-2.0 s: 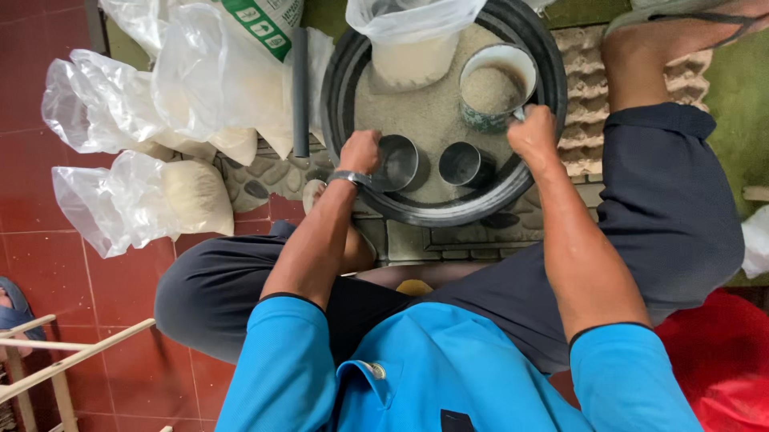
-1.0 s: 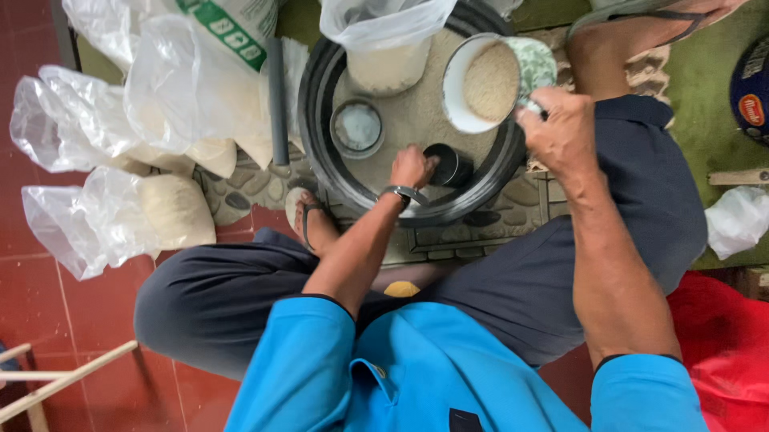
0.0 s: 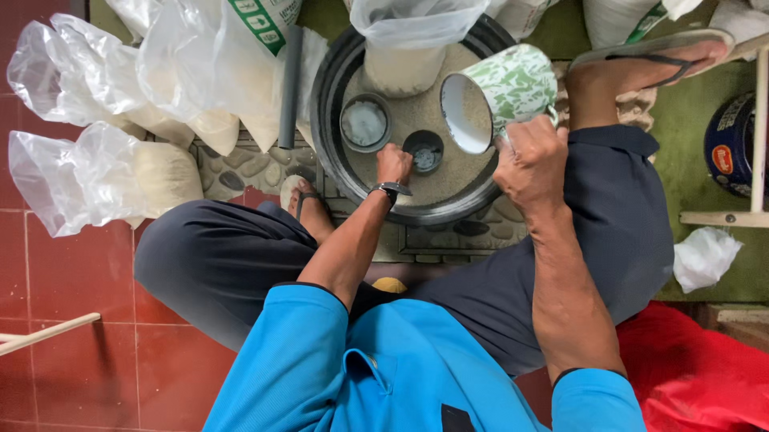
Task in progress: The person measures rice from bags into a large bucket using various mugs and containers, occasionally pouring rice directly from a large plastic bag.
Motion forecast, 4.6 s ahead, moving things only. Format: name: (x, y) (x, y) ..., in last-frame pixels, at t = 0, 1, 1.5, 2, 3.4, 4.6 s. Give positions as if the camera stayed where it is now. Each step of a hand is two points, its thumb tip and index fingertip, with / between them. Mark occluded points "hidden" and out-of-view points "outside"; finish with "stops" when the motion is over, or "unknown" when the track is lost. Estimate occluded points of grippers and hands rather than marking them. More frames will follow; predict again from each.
green and white enamel mug: (500, 96) (498, 93) (497, 88) (487, 89) (497, 86) (481, 90)
left hand: (410, 157)/(406, 158) (380, 96)/(368, 116) (241, 56)/(243, 72) (230, 74)/(235, 81) (235, 83)/(240, 91) (247, 82)/(247, 89)
right hand: (506, 137)/(519, 154) (506, 155)/(508, 154) (506, 138)/(501, 139) (498, 148)/(499, 147) (500, 152)/(503, 155) (484, 164)/(486, 164)

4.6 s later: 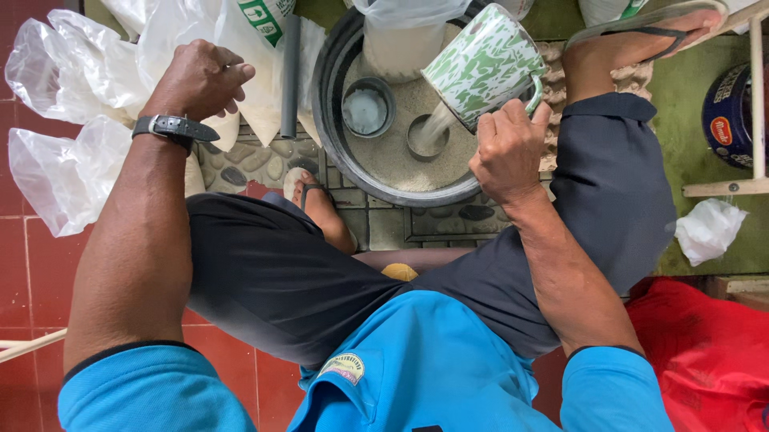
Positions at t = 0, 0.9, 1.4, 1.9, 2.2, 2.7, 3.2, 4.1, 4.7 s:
green and white enamel mug: (484, 67) (482, 68) (510, 55) (485, 57) (475, 76) (460, 128) (488, 105) (505, 93) (508, 86)
small dark measuring cup: (427, 137) (427, 137) (427, 137) (427, 148) (404, 149) (401, 151) (406, 151) (426, 140) (426, 138)
left hand: (251, 71)/(251, 79) (254, 68)/(252, 79) (357, 132)/(348, 148) (413, 158)/(414, 164) (391, 162)/(391, 168) (388, 164)/(388, 168) (398, 160)/(395, 167) (416, 150)/(413, 156) (379, 71)/(359, 93)
right hand: (490, 142)/(492, 141) (497, 136)/(497, 144) (519, 112)/(520, 108) (472, 113)/(478, 114) (470, 132)/(474, 137) (465, 154)/(474, 154) (507, 125)/(532, 130) (510, 118)/(517, 123) (507, 118)/(535, 130)

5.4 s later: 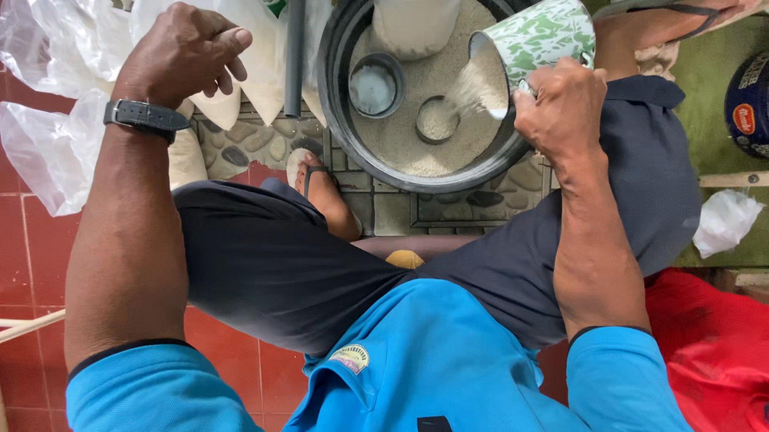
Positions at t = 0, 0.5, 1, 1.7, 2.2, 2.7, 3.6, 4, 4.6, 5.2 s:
green and white enamel mug: (531, 53) (520, 56) (534, 55) (497, 73) (493, 71) (491, 69) (494, 67) (522, 46) (555, 50) (549, 48)
grey plastic pipe: (293, 54) (293, 54) (293, 54) (293, 54) (293, 54) (293, 54) (292, 42) (284, 35) (442, 86) (433, 88)
left hand: (245, 35)/(245, 58) (247, 33)/(245, 59) (246, 38)/(242, 67) (256, 40)/(256, 68) (275, 48)/(274, 69) (231, 16)/(231, 45) (297, 88)/(273, 82) (276, 82)/(265, 64) (415, 133)/(410, 121) (408, 138)/(406, 123)
right hand: (521, 90)/(546, 108) (508, 90)/(528, 110) (517, 102)/(534, 103) (512, 86)/(516, 81) (494, 90)/(510, 103) (472, 117)/(474, 132) (497, 76)/(492, 107) (524, 69)/(532, 97) (554, 67)/(562, 93) (553, 66)/(558, 99)

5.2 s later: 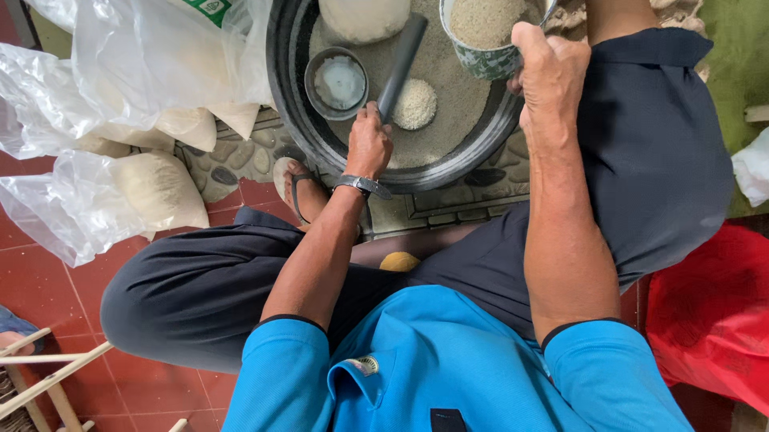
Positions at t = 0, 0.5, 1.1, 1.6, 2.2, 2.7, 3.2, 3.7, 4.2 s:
green and white enamel mug: (490, 30) (489, 31) (461, 40) (462, 46) (445, 39) stops
small dark measuring cup: (412, 104) (412, 104) (412, 104) (412, 104) (409, 106) (408, 110) (427, 99) (430, 92) (411, 83)
wide metal measuring cup: (336, 83) (336, 83) (336, 83) (336, 83) (336, 83) (336, 83) (358, 83) (359, 79) (351, 82)
grey plastic pipe: (400, 70) (444, 109) (352, 49) (251, 63) (249, 55) (248, 72) stops
left hand: (385, 130)/(379, 114) (404, 148)/(408, 131) (335, 118)/(332, 99) (261, 131)/(261, 125) (265, 111)/(257, 95) (324, 73)/(314, 57) (333, 84)/(330, 87) (334, 82)/(333, 88) (374, 83)/(400, 98)
right hand: (516, 33)/(529, 72) (516, 29)/(528, 66) (477, 46)/(494, 72) (488, 45)/(493, 68) (399, 140)/(423, 86) (398, 135)/(415, 83) (409, 127)/(444, 68) (414, 120)/(445, 57) (393, 115)/(421, 52)

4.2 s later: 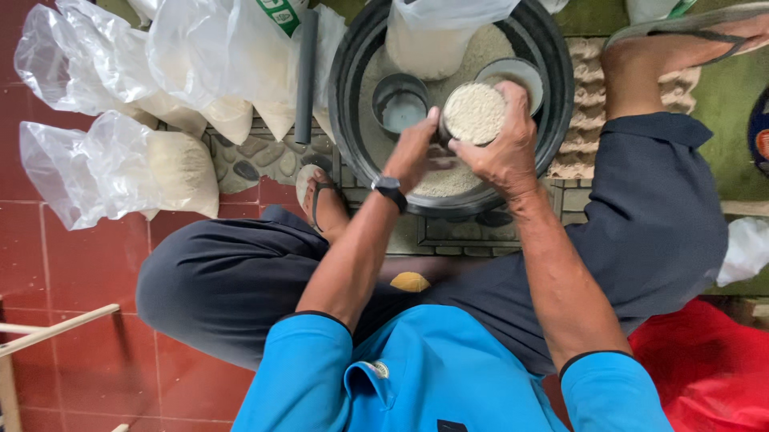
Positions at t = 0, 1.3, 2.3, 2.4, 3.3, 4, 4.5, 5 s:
small dark measuring cup: (472, 115) (444, 86) (459, 66) (459, 67) (461, 64) (449, 69) (450, 69) (454, 63)
left hand: (439, 109)/(452, 127) (417, 166)/(411, 128) (461, 191)/(434, 200) (471, 208)/(440, 207) (457, 190)/(443, 201) stops
right hand: (454, 138)/(496, 90) (429, 113)/(464, 55) (443, 98)/(476, 17) (444, 103)/(475, 21) (458, 91)/(477, 12) (452, 100)/(461, 22) (439, 99)/(466, 19) (460, 95)/(471, 16)

